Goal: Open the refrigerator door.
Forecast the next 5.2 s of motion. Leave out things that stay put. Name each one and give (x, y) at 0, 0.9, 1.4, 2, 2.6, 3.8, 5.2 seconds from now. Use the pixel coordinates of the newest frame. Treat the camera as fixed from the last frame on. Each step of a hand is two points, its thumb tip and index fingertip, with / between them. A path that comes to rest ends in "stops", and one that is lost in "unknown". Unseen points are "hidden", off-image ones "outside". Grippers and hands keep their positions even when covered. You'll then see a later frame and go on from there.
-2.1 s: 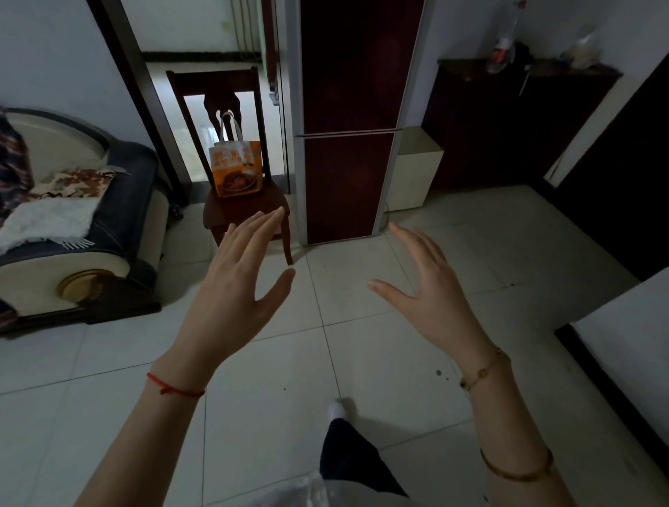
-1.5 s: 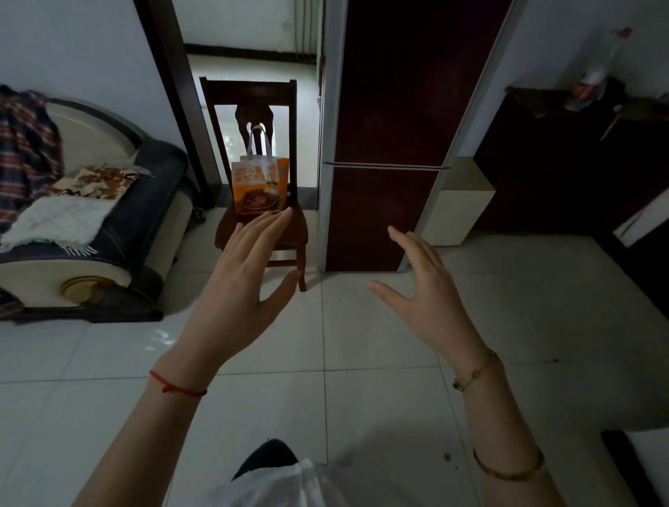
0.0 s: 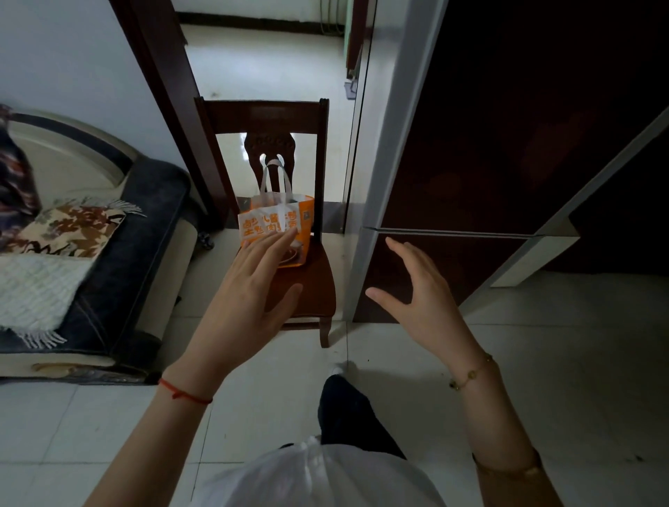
dark red upper refrigerator door: (512, 115) (512, 115) (541, 57) (561, 62) (562, 94) outside outside
left hand: (301, 286)/(292, 229) (395, 118)/(385, 74) (390, 103)/(393, 71) (380, 118)/(405, 101) (419, 130)/(450, 89) (561, 206)/(634, 166) outside
right hand: (368, 289)/(388, 236) (400, 130)/(419, 89) (396, 116)/(418, 75) (404, 126)/(444, 92) (449, 164)/(478, 115) outside outside

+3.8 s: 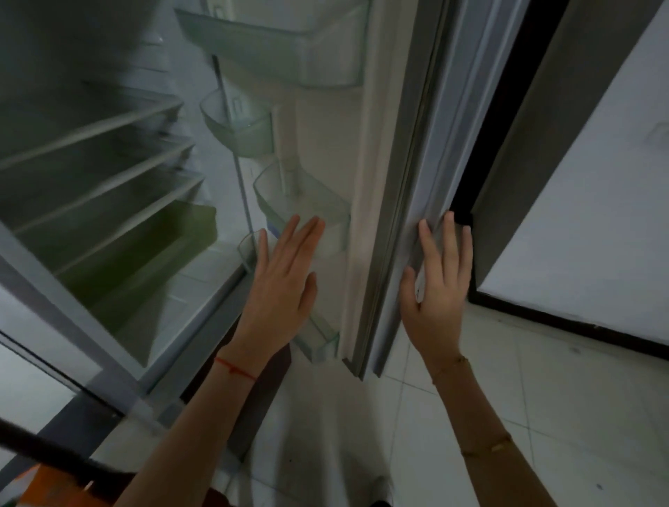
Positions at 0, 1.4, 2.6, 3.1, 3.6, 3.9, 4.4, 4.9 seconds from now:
dark red upper refrigerator door: (334, 167) (363, 124) (346, 100) (337, 100) (324, 94) (327, 93) (344, 88) (371, 99)
left hand: (309, 273)/(317, 222) (426, 206)/(435, 161) (429, 155)/(440, 128) (428, 145)/(431, 114) (420, 135)/(419, 105) (418, 136)/(418, 105) (422, 138)/(422, 106) (427, 154)/(418, 125)
right hand: (414, 264)/(427, 226) (473, 176)/(487, 143) (451, 128)/(457, 110) (435, 115)/(439, 96) (418, 101)/(416, 87) (417, 101)/(416, 86) (429, 110)/(429, 93) (439, 140)/(431, 123)

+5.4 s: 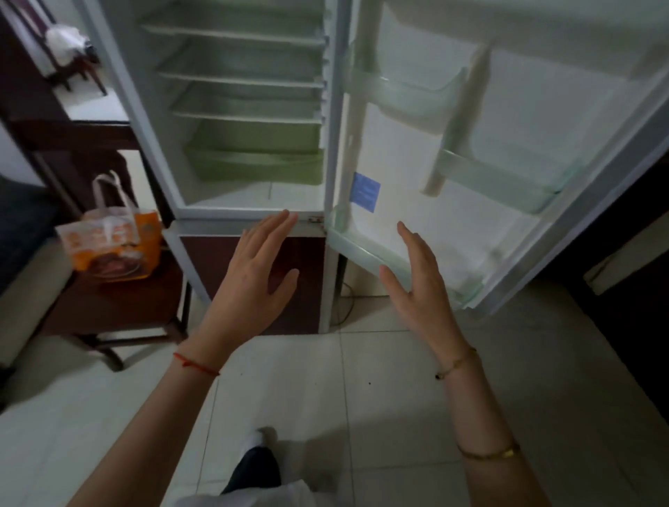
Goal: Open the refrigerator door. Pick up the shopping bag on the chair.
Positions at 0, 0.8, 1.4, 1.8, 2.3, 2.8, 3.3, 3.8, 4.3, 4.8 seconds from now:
orange shopping bag: (113, 245) (113, 245) (113, 245) (113, 245) (113, 245) (112, 238) (130, 250) (130, 250) (126, 249) (126, 258)
red-capped bottle with blue and red label: hidden hidden hidden hidden hidden hidden hidden hidden (83, 213) (51, 227)
red-capped bottle with blue and red label: hidden hidden hidden hidden hidden (112, 218) (112, 218) (107, 212) (94, 217) (109, 222)
white-capped clear bottle: hidden hidden hidden hidden hidden hidden hidden hidden (95, 204) (67, 229)
green-capped clear bottle: hidden hidden hidden hidden (135, 217) (135, 217) (135, 217) (126, 215) (116, 225) (110, 242)
left hand: (296, 269)/(293, 215) (35, 308)/(16, 258) outside outside outside (44, 215)/(42, 220) (76, 225)/(81, 232) (76, 223)/(80, 225) (63, 211)/(62, 206) (42, 213)/(54, 214)
right hand: (382, 265)/(400, 226) (148, 276)/(159, 231) (39, 268)/(58, 230) (35, 237)/(47, 210) (50, 187)/(57, 174) (68, 167)/(78, 161) (91, 178)/(97, 171) (99, 185)/(98, 181) (83, 179)/(87, 185) (96, 186)/(92, 185)

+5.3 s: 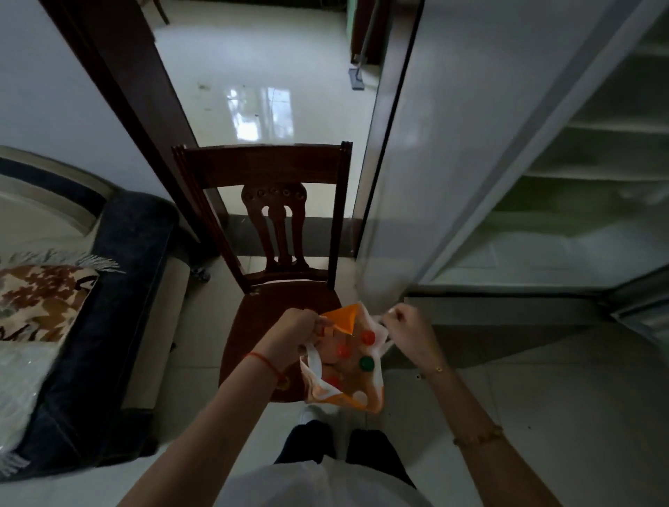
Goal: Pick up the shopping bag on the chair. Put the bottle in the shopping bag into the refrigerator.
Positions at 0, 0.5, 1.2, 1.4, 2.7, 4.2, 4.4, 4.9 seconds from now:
orange shopping bag: (345, 358) (410, 404) (512, 506) outside (625, 433) (656, 428) (658, 431) (666, 445)
red-capped bottle with blue and red label: (332, 381) (426, 441) outside outside outside outside outside outside
red-capped bottle with red and white label: (341, 352) (445, 414) outside outside hidden outside outside outside
red-capped bottle with blue and red label: (364, 339) (454, 405) outside outside hidden outside outside outside
white-capped clear bottle: (358, 396) (448, 481) hidden hidden hidden hidden hidden hidden
green-capped clear bottle: (362, 364) (439, 430) outside outside hidden outside outside outside
left hand: (316, 321)/(334, 327) (422, 366)/(432, 380) outside outside outside outside outside outside
right hand: (383, 316)/(390, 329) (503, 405)/(510, 423) outside outside outside outside outside outside

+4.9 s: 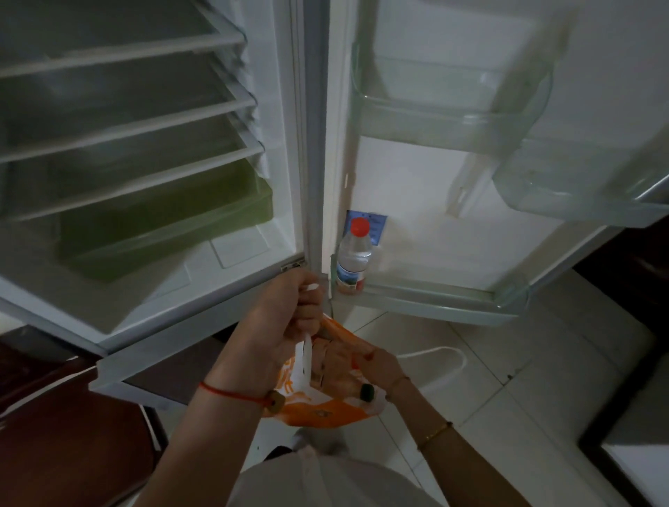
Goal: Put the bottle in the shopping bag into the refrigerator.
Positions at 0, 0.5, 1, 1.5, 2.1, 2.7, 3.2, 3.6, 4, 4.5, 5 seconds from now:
orange shopping bag: (326, 378) (316, 383) (322, 375) (321, 369) (326, 362) (305, 368) (299, 354) (355, 359) (396, 365) (416, 373) (437, 371)
red-capped bottle with red and white label: (343, 358) (343, 353) (412, 296) (391, 263) stops
red-capped bottle with blue and red label: (353, 348) (349, 353) (345, 358) (344, 351) (344, 344) (342, 350) (345, 338) (380, 327) (453, 289) (432, 273) (425, 273)
white-capped clear bottle: hidden hidden hidden hidden hidden hidden hidden hidden (436, 371) (456, 377) (474, 375)
green-capped clear bottle: (349, 387) (348, 398) (343, 387) (346, 378) (345, 370) (329, 375) (368, 366) (397, 360) (424, 360) (443, 368) (462, 365)
left hand: (320, 277)/(317, 279) (292, 277)/(289, 270) (317, 272)/(301, 277) (302, 267)/(301, 266) (311, 266)/(300, 268) (315, 261)/(302, 264) (297, 257)/(288, 258) (359, 252)/(358, 250) (372, 260)/(377, 263) (386, 268)/(393, 274) (402, 273)/(407, 281)
right hand: (357, 351)/(358, 361) (345, 341)/(351, 355) (417, 262)/(433, 261) (395, 239)/(407, 235) (397, 248)/(410, 257) (355, 334)/(360, 355) (351, 327)/(354, 342) (397, 310)/(404, 305) (482, 271)/(491, 253) (450, 250)/(454, 236) (431, 248)/(442, 224)

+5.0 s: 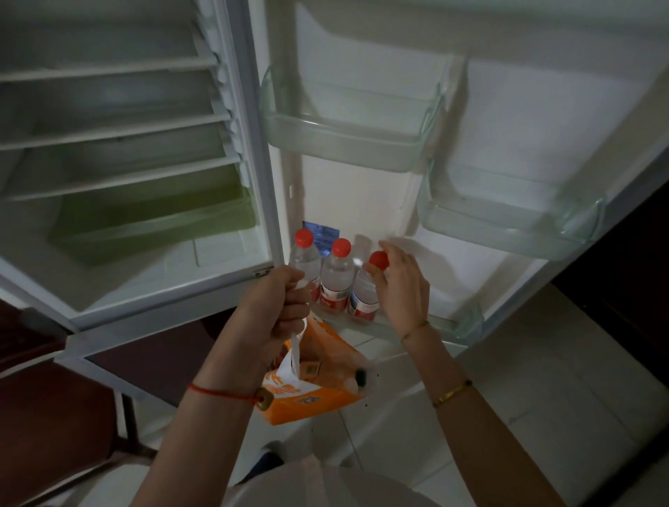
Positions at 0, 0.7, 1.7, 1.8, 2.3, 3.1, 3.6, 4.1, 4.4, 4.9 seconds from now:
orange shopping bag: (314, 374) (346, 408) (320, 432) (315, 429) (318, 406) (325, 372) (319, 382) (306, 391) (308, 387) (350, 395)
white-capped clear bottle: (348, 384) (361, 399) (401, 368) (420, 354) (406, 297) (400, 294) stops
green-capped clear bottle: (340, 372) (361, 406) (358, 422) (350, 421) (352, 420) (352, 384) (345, 385) (346, 388) (343, 383) (404, 351)
left hand: (302, 276)/(295, 283) (327, 293)/(332, 302) (346, 304)/(332, 313) (338, 303)/(328, 311) (324, 293)/(312, 302) (339, 278)/(343, 281) (338, 286)/(342, 296) (323, 287)/(317, 296) (315, 284)/(306, 297) (364, 306)/(368, 314)
right hand: (365, 263)/(383, 241) (365, 405)/(364, 383) (416, 332)/(429, 335) (428, 317)/(441, 315) (406, 273)/(419, 267) (408, 309)/(412, 327) (361, 401)/(366, 379) (359, 393)/(362, 369) (362, 377)/(363, 374) (417, 330)/(432, 327)

